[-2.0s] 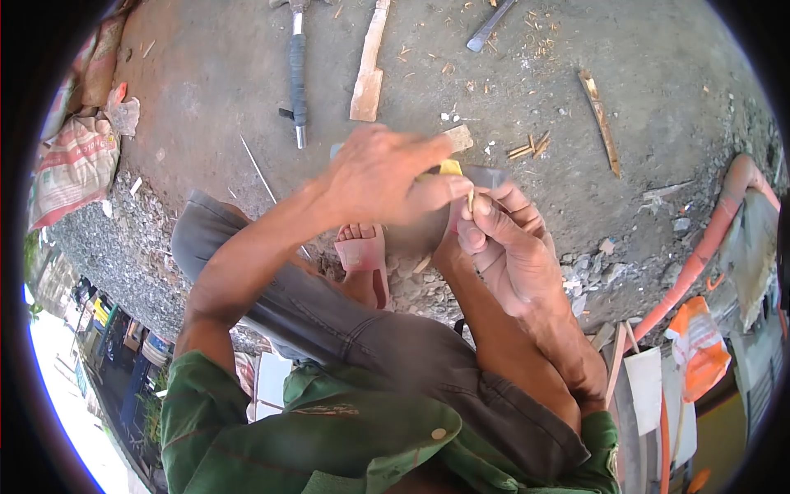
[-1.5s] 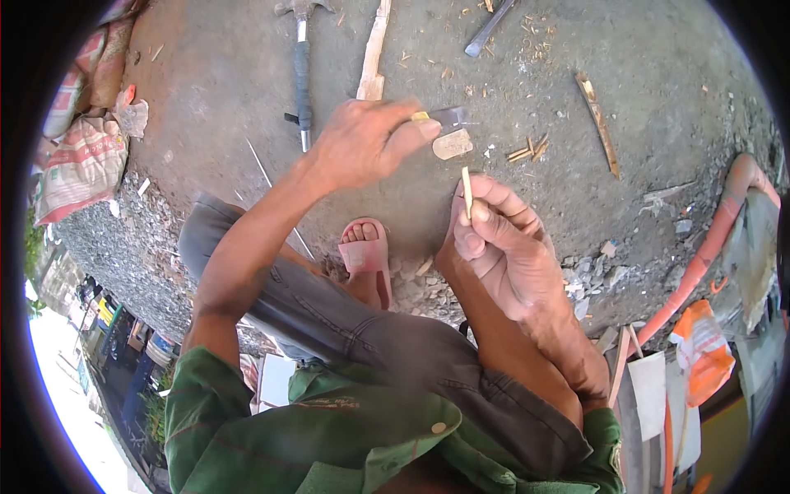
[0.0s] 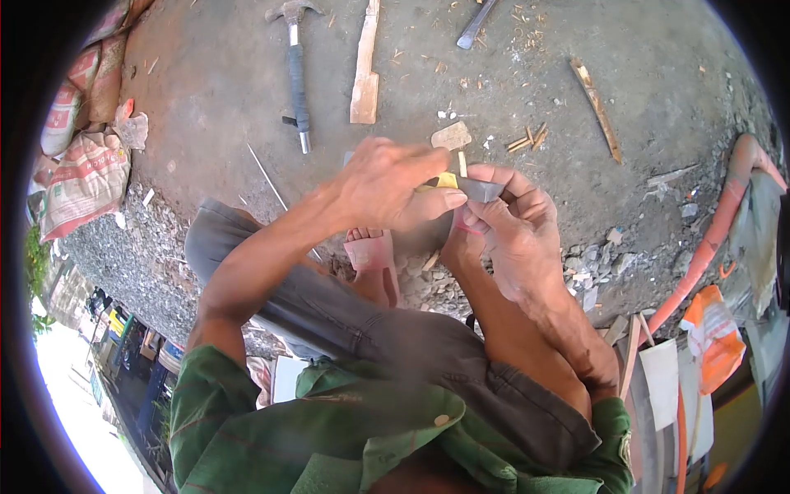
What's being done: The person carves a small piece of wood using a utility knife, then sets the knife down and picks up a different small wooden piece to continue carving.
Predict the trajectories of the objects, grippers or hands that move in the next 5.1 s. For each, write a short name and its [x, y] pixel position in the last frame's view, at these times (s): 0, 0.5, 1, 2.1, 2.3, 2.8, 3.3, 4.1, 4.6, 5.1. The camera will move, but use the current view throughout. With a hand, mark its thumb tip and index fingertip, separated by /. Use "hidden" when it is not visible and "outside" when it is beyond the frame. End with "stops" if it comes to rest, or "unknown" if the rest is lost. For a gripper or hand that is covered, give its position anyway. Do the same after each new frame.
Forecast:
yellow utility knife: [444, 180] [416, 111] [444, 176] [450, 169] [447, 171] [386, 67] [406, 117] [428, 135] [446, 173] [447, 168]
small thin wooden peg: [463, 169] [476, 161] [467, 165] [470, 158] [466, 161] [470, 164] [457, 165] [466, 170] [477, 160] [467, 187]
left hand: [456, 199]/[434, 174] [419, 123]/[403, 120] [453, 196]/[439, 168] [462, 189]/[441, 161] [459, 190]/[434, 166] [392, 74]/[384, 75] [449, 136]/[446, 150] [438, 148]/[420, 124] [455, 193]/[432, 166] [454, 185]/[430, 166]
right hand: [472, 196]/[470, 176] [481, 186]/[480, 168] [477, 199]/[466, 170] [478, 191]/[472, 172] [473, 194]/[469, 173] [478, 182]/[467, 174] [471, 177]/[455, 165] [480, 186]/[469, 177] [490, 185]/[484, 179] [480, 193]/[479, 197]

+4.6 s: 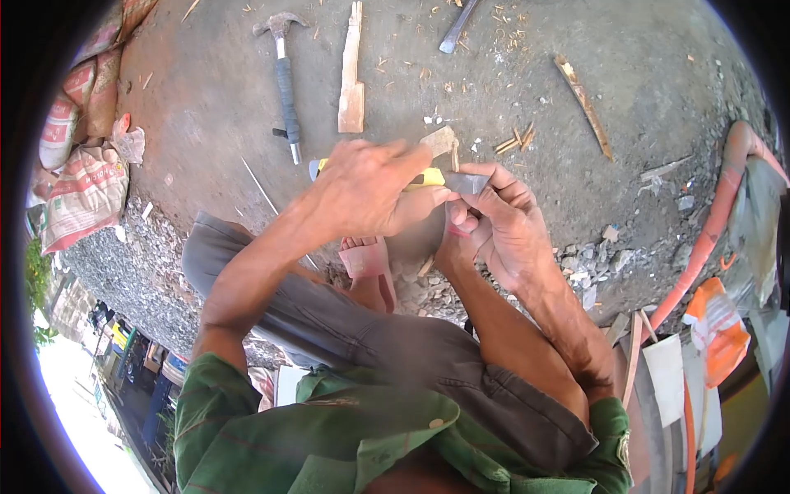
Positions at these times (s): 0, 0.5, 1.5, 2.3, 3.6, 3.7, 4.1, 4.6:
yellow utility knife: [427, 177] [427, 172] [380, 128] [369, 127] [387, 151] [390, 145] [424, 157] [427, 169]
small thin wooden peg: [456, 162] [447, 190] [437, 171] [424, 170] [448, 147] [460, 146] [459, 137] [452, 158]
left hand: [437, 197]/[414, 170] [435, 188]/[411, 171] [423, 147]/[423, 152] [416, 147]/[414, 149] [426, 155]/[423, 161] [419, 143]/[421, 158] [430, 171]/[413, 149] [430, 185]/[405, 172]
right hand: [469, 186]/[463, 180] [460, 194]/[460, 199] [460, 186]/[445, 174] [439, 180]/[429, 174] [450, 165]/[437, 150] [459, 156]/[449, 149] [459, 163]/[447, 147] [459, 192]/[453, 139]

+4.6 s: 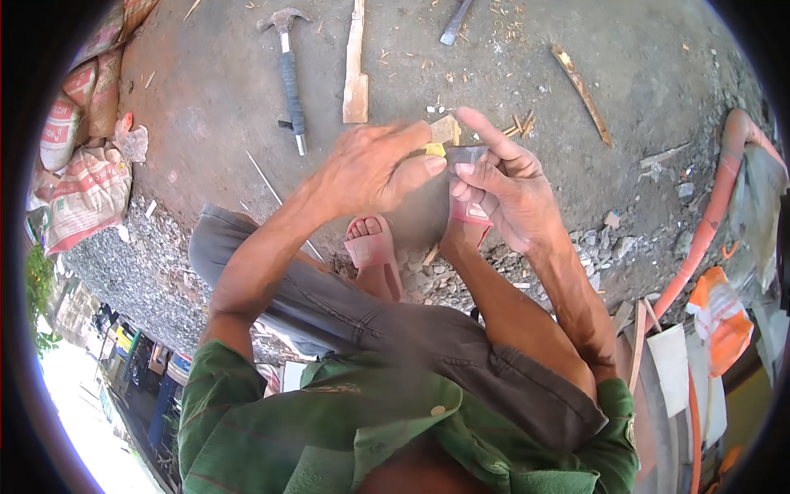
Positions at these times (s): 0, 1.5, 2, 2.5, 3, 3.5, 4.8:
yellow utility knife: [433, 149] [436, 159] [433, 155] [426, 154] [430, 173] [432, 171] [428, 166]
small thin wooden peg: [457, 138] [460, 150] [458, 148] [456, 151] [459, 151] [451, 157] [454, 159]
left hand: [437, 164]/[411, 153] [445, 176]/[431, 147] [441, 175]/[434, 142] [436, 174]/[422, 142] [439, 189]/[422, 164] [436, 188]/[416, 171] [437, 186]/[421, 159]
right hand: [465, 169]/[457, 121] [461, 188]/[461, 137] [458, 184]/[462, 133] [469, 189]/[475, 143] [464, 189]/[470, 126] [459, 192]/[449, 141] [457, 197]/[447, 146]

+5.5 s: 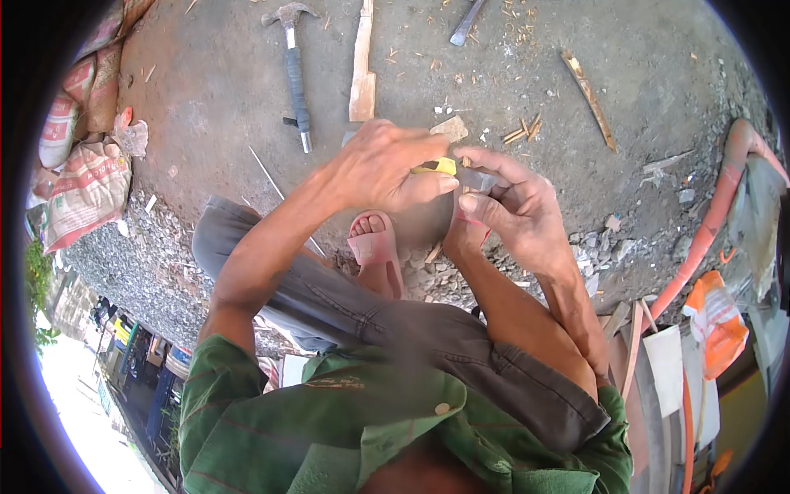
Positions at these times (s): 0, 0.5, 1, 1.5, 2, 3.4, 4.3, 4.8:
yellow utility knife: [442, 167] [450, 179] [457, 179] [453, 150] [453, 160] [456, 181] [459, 169] [452, 168]
small thin wooden peg: [465, 163] [475, 165] [482, 165] [481, 179] [477, 188] [484, 170] [484, 181] [481, 166]
left hand: [445, 184]/[425, 162] [455, 194]/[433, 174] [460, 195]/[442, 176] [458, 168]/[439, 147] [458, 178]/[443, 159] [458, 198]/[436, 178] [462, 185]/[443, 163] [460, 187]/[436, 166]
right hand: [464, 199]/[461, 149] [477, 195]/[469, 147] [487, 198]/[474, 151] [482, 200]/[472, 154] [478, 207]/[468, 160] [489, 200]/[484, 153] [490, 206]/[479, 159] [486, 198]/[479, 152]

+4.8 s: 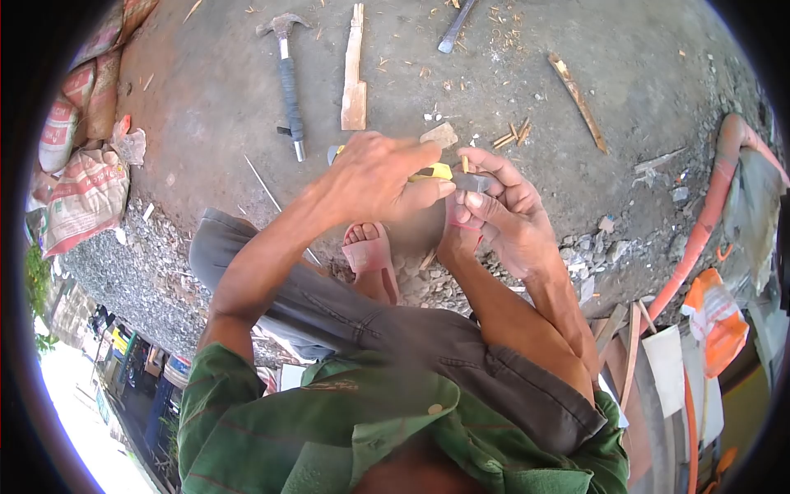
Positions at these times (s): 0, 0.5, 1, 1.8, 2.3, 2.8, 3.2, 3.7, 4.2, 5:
yellow utility knife: [438, 172] [438, 182] [435, 164] [440, 180] [438, 183] [439, 178] [437, 177] [441, 181] [444, 187] [438, 172]
small thin wooden peg: [465, 168] [460, 176] [458, 189] [472, 171] [460, 169] [460, 169] [457, 171] [460, 173] [465, 177] [463, 199]
right hand: [471, 199]/[464, 155] [463, 210]/[459, 165] [461, 210]/[453, 166] [473, 204]/[467, 158] [461, 201]/[459, 152] [460, 204]/[458, 157] [458, 203]/[454, 162] [467, 204]/[459, 161] [472, 206]/[462, 164] [466, 211]/[460, 168]

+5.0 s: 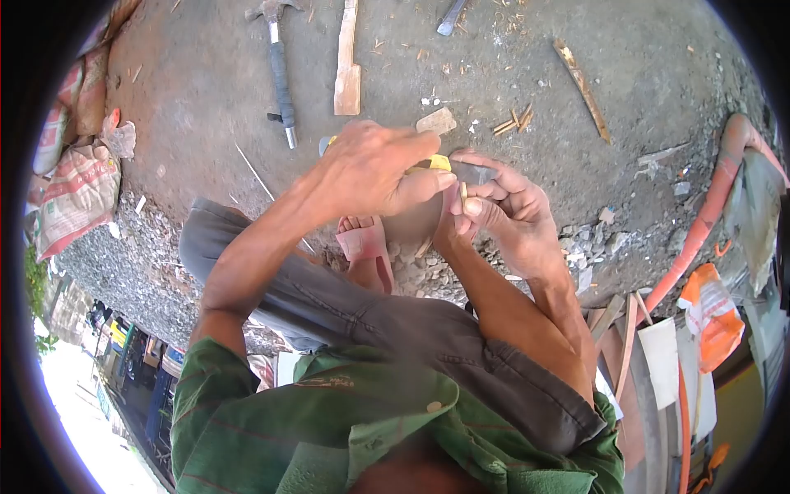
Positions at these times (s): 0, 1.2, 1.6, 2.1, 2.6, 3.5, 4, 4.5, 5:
yellow utility knife: [437, 162] [393, 146] [381, 149] [375, 124] [366, 140] [402, 155] [364, 138] [355, 142] [389, 193]
small thin wooden peg: [463, 191] [451, 199] [456, 148] [457, 153] [423, 181] [448, 164] [425, 182] [417, 183] [425, 173]
left hand: [440, 181]/[417, 164] [433, 187]/[435, 176] [429, 162]/[424, 170] [380, 136]/[393, 138] [417, 154]/[418, 159] [409, 173]/[403, 160] [412, 154]/[413, 161] [407, 163]/[403, 155] [400, 214]/[388, 188]
right hand: [467, 205]/[460, 158] [466, 215]/[466, 147] [467, 182]/[459, 159] [458, 173]/[452, 157] [439, 203]/[433, 186] [455, 187]/[450, 139] [431, 211]/[434, 153] [420, 221]/[415, 158] [426, 216]/[428, 153]

